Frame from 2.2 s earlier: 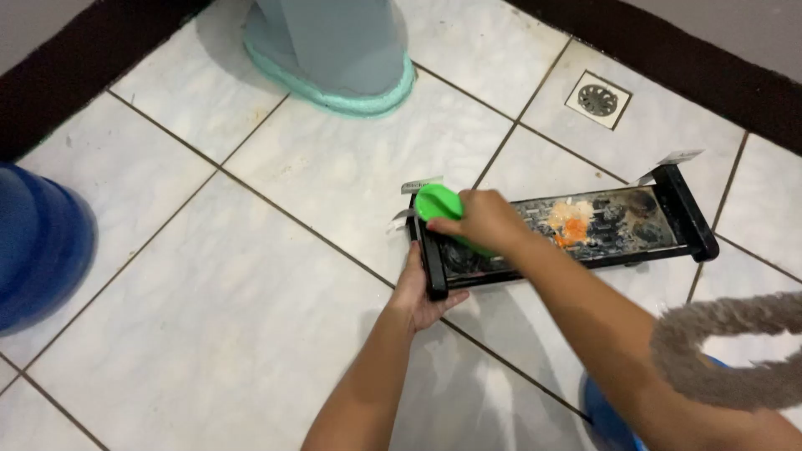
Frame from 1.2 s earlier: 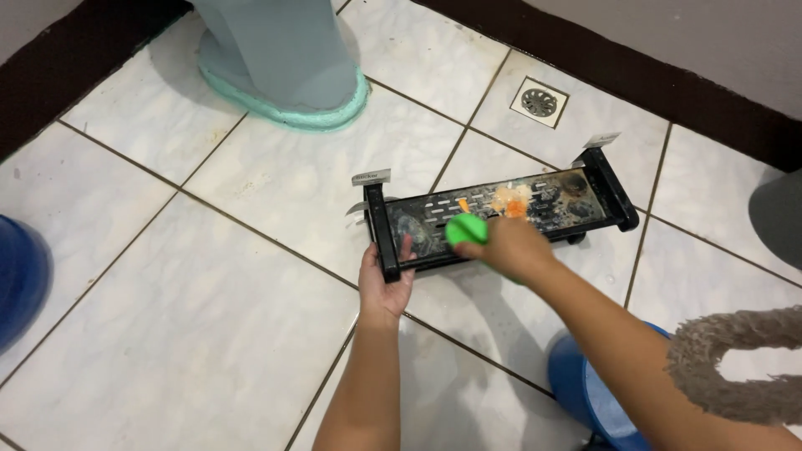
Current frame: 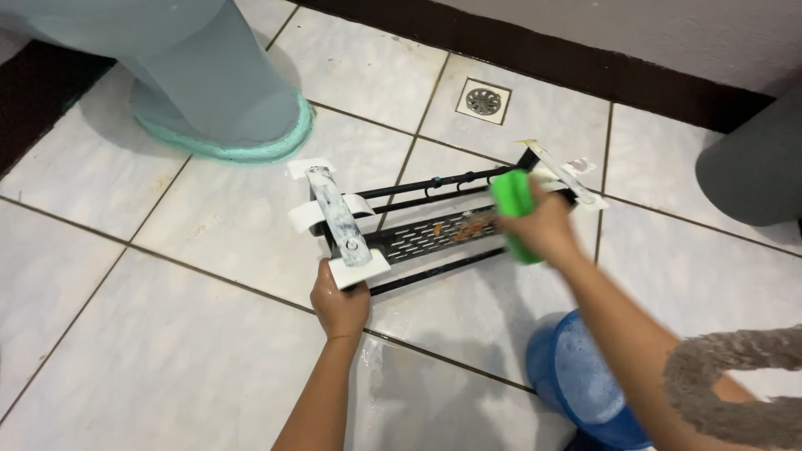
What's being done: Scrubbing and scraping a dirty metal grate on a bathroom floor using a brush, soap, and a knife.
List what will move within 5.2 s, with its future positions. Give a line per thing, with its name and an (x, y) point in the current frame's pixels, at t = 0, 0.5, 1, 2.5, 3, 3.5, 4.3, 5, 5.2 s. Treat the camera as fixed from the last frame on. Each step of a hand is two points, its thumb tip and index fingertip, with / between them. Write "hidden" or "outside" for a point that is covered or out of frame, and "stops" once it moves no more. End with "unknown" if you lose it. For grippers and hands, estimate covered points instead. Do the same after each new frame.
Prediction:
black metal rack shelf: (445, 228) (456, 218) (434, 235) (425, 232) (414, 232) (449, 249) (454, 244) (436, 231) (411, 224)
green scrub brush: (515, 210) (413, 243) (503, 209) (463, 226) (458, 225) (396, 196) (497, 180) (519, 148) (524, 181)
left hand: (361, 274)/(344, 264) (375, 279)/(358, 272) (368, 285)/(351, 276) (368, 289)/(349, 276) (364, 289)/(345, 277) (381, 303)/(354, 281) (390, 300)/(361, 289) (341, 273)/(329, 270) (345, 277)/(347, 279)
right hand: (498, 222)/(529, 180) (423, 262)/(442, 208) (491, 233)/(517, 185) (449, 247)/(473, 187) (448, 218)/(473, 169) (392, 188)/(419, 194) (482, 177)/(502, 193) (507, 144)/(515, 146) (515, 178)/(518, 178)

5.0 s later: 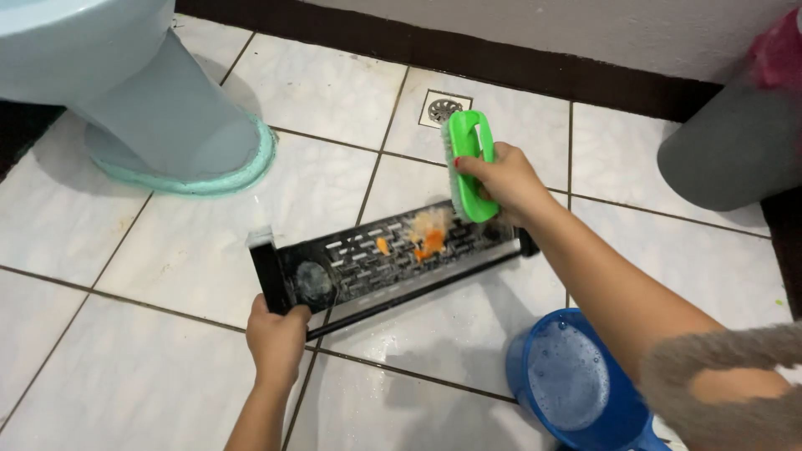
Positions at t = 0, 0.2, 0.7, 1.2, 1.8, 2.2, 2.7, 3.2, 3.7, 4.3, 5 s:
black metal rack shelf: (399, 254) (372, 250) (376, 240) (375, 234) (374, 242) (383, 242) (366, 249) (393, 250) (387, 250) (390, 267) (397, 266)
green scrub brush: (470, 165) (480, 197) (376, 300) (357, 313) (422, 254) (334, 336) (554, 258) (565, 366) (580, 356) (446, 210) (416, 303)
left hand: (302, 309)/(289, 307) (306, 313)/(309, 315) (321, 325)/(325, 330) (323, 318)/(325, 329) (313, 323)/(314, 334) (314, 328)/(313, 344) (320, 315)/(301, 283) (358, 259)/(343, 284) (339, 265)/(335, 271) (349, 280)/(344, 272) (349, 281)/(342, 271)
right hand: (457, 163)/(466, 164) (469, 195)/(474, 195) (380, 329)/(387, 295) (373, 310)/(390, 278) (414, 283)/(430, 259) (340, 361)/(360, 327) (533, 259)/(546, 253) (588, 394)/(593, 387) (564, 372)/(558, 357) (435, 227)/(456, 213) (417, 306)/(422, 276)

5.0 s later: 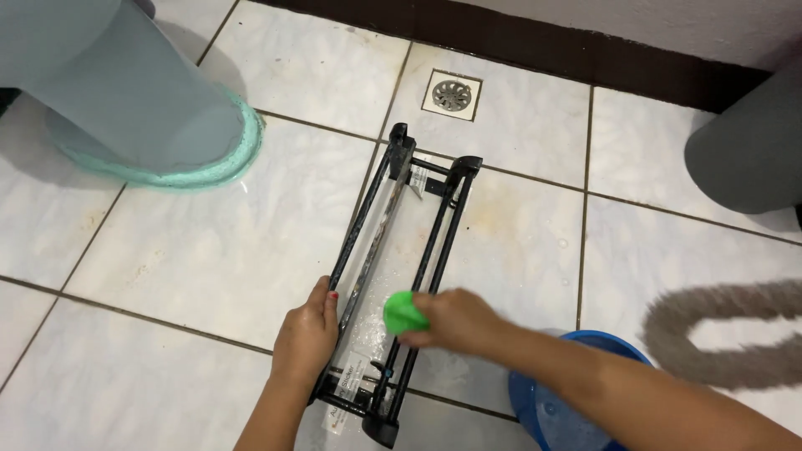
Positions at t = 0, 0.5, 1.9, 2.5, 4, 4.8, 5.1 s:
green scrub brush: (407, 314) (472, 177) (428, 278) (422, 256) (470, 310) (426, 359) (436, 355)
left hand: (332, 294)/(327, 280) (337, 290)/(333, 280) (319, 298)/(310, 320) (313, 293)/(303, 314) (335, 360)/(359, 340) (367, 357)/(375, 350) (374, 348)/(374, 339)
right hand: (408, 320)/(415, 284) (460, 166)/(490, 163) (436, 291)/(433, 289) (442, 281)/(442, 279) (456, 318)/(471, 301) (423, 362)/(429, 364) (434, 360)/(437, 361)

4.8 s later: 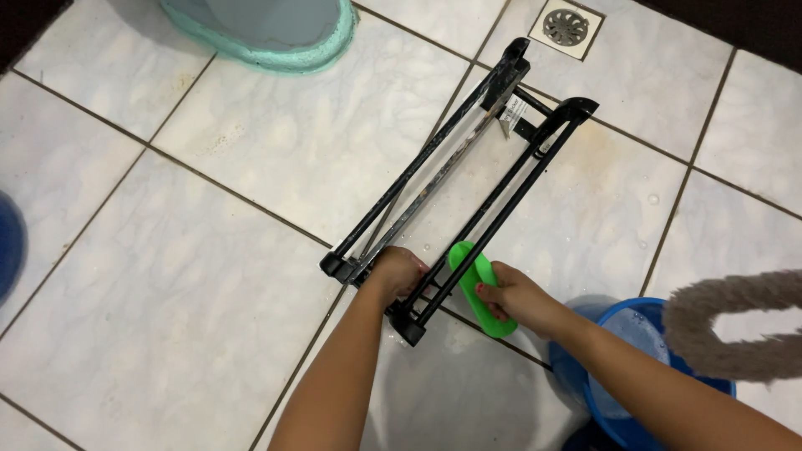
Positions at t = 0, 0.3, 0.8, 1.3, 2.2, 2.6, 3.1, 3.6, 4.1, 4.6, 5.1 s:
green scrub brush: (479, 287) (489, 285) (510, 287) (500, 283) (522, 260) (499, 249) (495, 256) (517, 238) (493, 243) (483, 257) (472, 298)
left hand: (416, 274)/(425, 271) (424, 269)/(426, 261) (439, 255)/(450, 260) (440, 248)/(455, 250) (474, 242)/(473, 236) (484, 225)/(479, 242) (479, 234)/(480, 244) (471, 238)/(472, 239) (470, 245)/(473, 247) (447, 243)/(457, 255) (427, 228)/(438, 270)
right hand: (475, 288)/(480, 292) (487, 289)/(489, 292) (505, 292)/(512, 284) (493, 287)/(500, 285) (518, 262)/(524, 266) (484, 262)/(493, 258) (486, 268)/(500, 262) (487, 258)/(507, 266) (475, 263)/(483, 262) (469, 297)/(480, 290) (466, 305)/(483, 299)

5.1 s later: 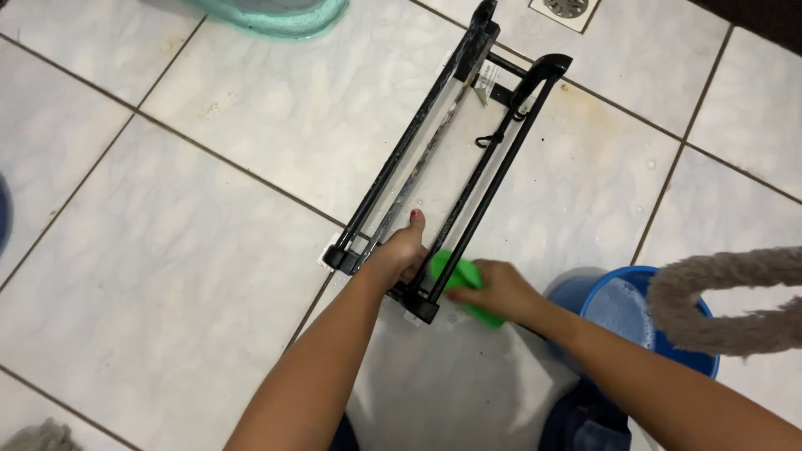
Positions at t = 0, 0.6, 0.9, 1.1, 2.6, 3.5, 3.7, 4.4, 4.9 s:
black metal rack shelf: (445, 163) (434, 165) (430, 173) (432, 167) (450, 173) (471, 167) (443, 164) (444, 188) (445, 187)
green scrub brush: (461, 282) (519, 235) (509, 185) (426, 274) (479, 180) (594, 160) (627, 219) (612, 308) (630, 299)
left hand: (417, 211)/(427, 255) (425, 248)/(417, 252) (403, 169)/(401, 162) (367, 162)/(372, 190) (417, 175)/(408, 195) (417, 228)/(413, 214) (390, 222)/(393, 217) (403, 237)/(398, 231) (407, 237)/(399, 231)
right hand: (455, 289)/(472, 283) (502, 238)/(519, 230) (495, 197)/(511, 195) (426, 303)/(438, 279) (466, 208)/(497, 206) (579, 155)/(605, 169) (624, 223)/(642, 225) (617, 338)/(613, 311) (632, 325)/(632, 309)

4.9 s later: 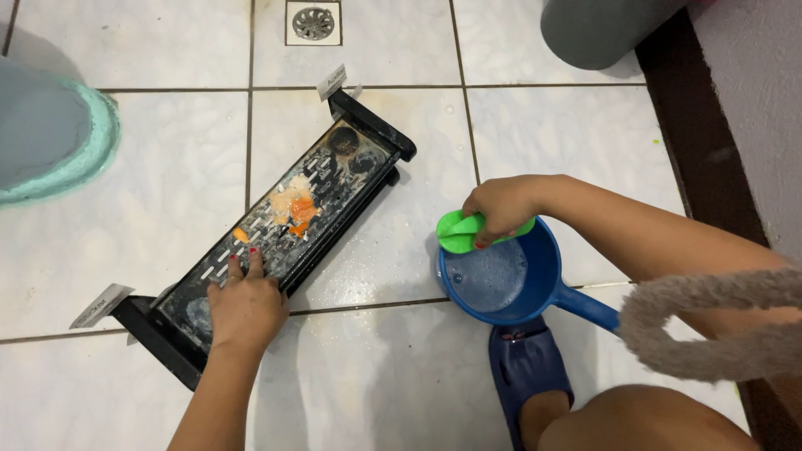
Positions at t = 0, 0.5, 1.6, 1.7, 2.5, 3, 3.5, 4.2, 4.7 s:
black metal rack shelf: (276, 233) (275, 233) (335, 220) (335, 220) (283, 243) (210, 297) (234, 296) (239, 306) (240, 301)
green scrub brush: (475, 231) (462, 225) (479, 249) stops
cleaver with black handle: hidden (665, 375) (592, 304) (598, 303) (485, 148) (362, 246) (350, 244) (321, 264) (315, 271)
left hand: (280, 293)/(272, 291) (283, 293)/(272, 291) (538, 223)/(550, 212) (539, 222)/(553, 211) (331, 264)/(309, 270) (208, 328)/(183, 334) (48, 325)/(23, 341) (59, 322)/(28, 337) (56, 320)/(24, 334)
right hand: (482, 251)/(480, 238) (467, 246)/(455, 228) (634, 341)/(641, 329) (633, 341)/(639, 327) (559, 165)/(553, 129) (421, 224)/(442, 197) (431, 216)/(416, 191) (406, 231)/(394, 211) (397, 239)/(381, 213)

